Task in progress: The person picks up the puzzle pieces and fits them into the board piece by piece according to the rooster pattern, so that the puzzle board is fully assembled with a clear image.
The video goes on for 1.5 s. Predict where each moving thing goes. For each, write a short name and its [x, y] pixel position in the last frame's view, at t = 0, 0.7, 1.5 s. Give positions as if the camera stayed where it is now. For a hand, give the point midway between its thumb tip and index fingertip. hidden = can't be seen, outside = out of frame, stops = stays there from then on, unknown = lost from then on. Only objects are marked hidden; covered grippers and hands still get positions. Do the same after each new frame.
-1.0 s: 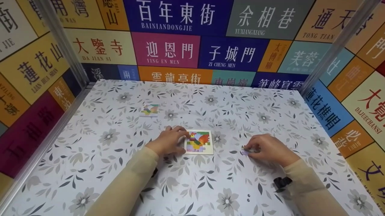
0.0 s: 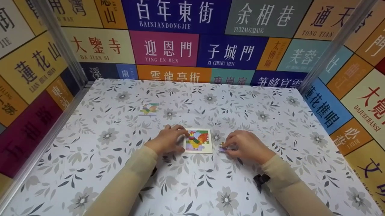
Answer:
small purple puzzle piece: [223, 148] [207, 148] [204, 148]
right hand: [228, 147] [212, 147] [211, 147]

